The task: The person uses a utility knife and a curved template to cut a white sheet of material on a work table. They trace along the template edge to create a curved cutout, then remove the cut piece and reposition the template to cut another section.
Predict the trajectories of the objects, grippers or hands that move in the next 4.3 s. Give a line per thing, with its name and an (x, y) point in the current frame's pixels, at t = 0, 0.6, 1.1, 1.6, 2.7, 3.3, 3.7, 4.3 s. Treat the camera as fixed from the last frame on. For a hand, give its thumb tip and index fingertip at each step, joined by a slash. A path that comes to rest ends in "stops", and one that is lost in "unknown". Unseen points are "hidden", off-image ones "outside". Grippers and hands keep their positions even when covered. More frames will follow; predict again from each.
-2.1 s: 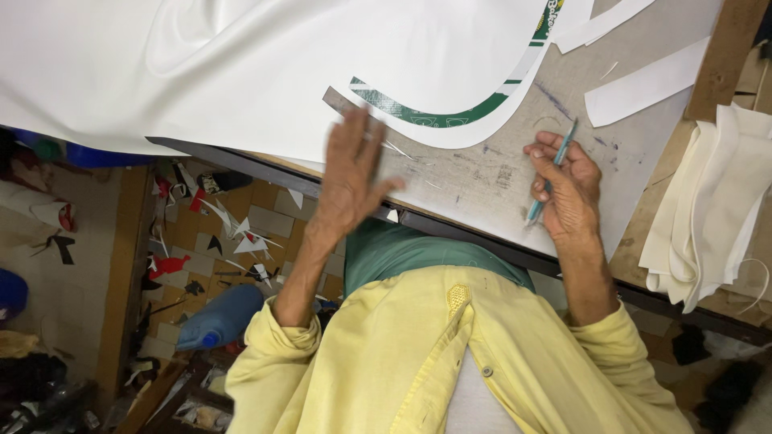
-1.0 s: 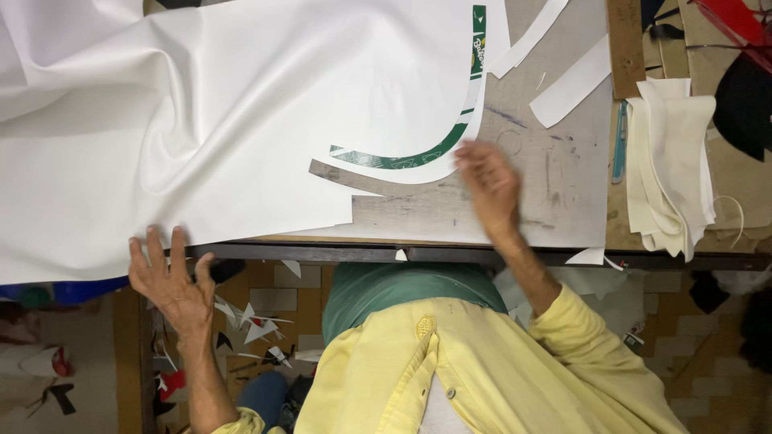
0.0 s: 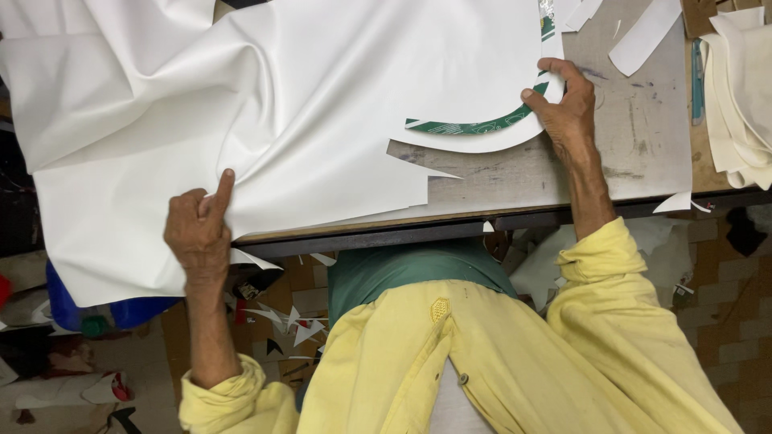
large white sheet of material: (275, 121) (281, 122) (271, 122) (269, 138) (271, 130) stops
curved green template: (519, 115) (478, 170) (475, 159) (474, 157) (485, 162) (682, 148) (649, 176) (468, 172)
left hand: (205, 190)/(228, 171) (191, 213)/(191, 198) (333, 203)/(326, 204) (309, 251)/(318, 218) (401, 191)/(401, 189) (425, 140)/(430, 97) (562, 159)/(565, 110) (368, 180)/(363, 167)
right hand: (525, 97)/(539, 67) (479, 171)/(496, 139) (484, 74)/(512, 43) (493, 72)/(513, 37) (505, 148)/(503, 152) (705, 136)/(715, 136) (655, 159)/(662, 136) (474, 164)/(493, 149)

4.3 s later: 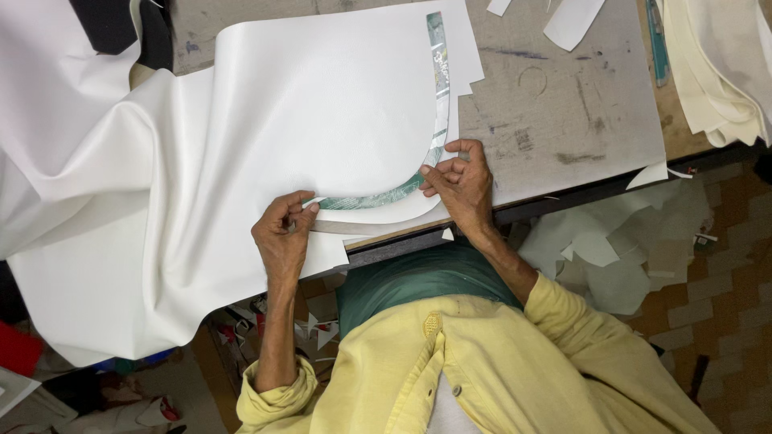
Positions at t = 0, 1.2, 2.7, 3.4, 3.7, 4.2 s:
curved green template: (417, 181) (429, 179) stops
right hand: (425, 169)/(444, 148) (442, 176)/(438, 161) unknown

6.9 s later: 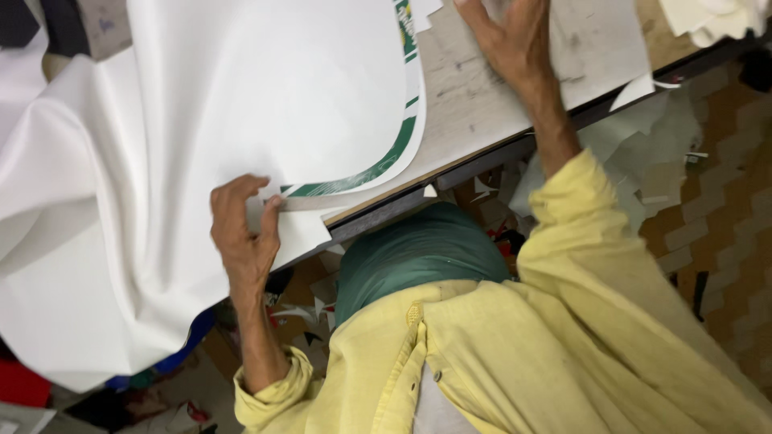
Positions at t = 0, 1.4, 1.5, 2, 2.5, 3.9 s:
curved green template: (397, 149) (408, 118) stops
blue utility knife: hidden outside outside outside hidden (429, 26)
left hand: (279, 198)/(266, 185) (401, 58)/(397, 35) (398, 57)/(396, 32) (403, 63)/(392, 5) (400, 73)/(396, 2) (410, 75)/(399, 11)
right hand: outside outside outside outside outside (414, 6)/outside

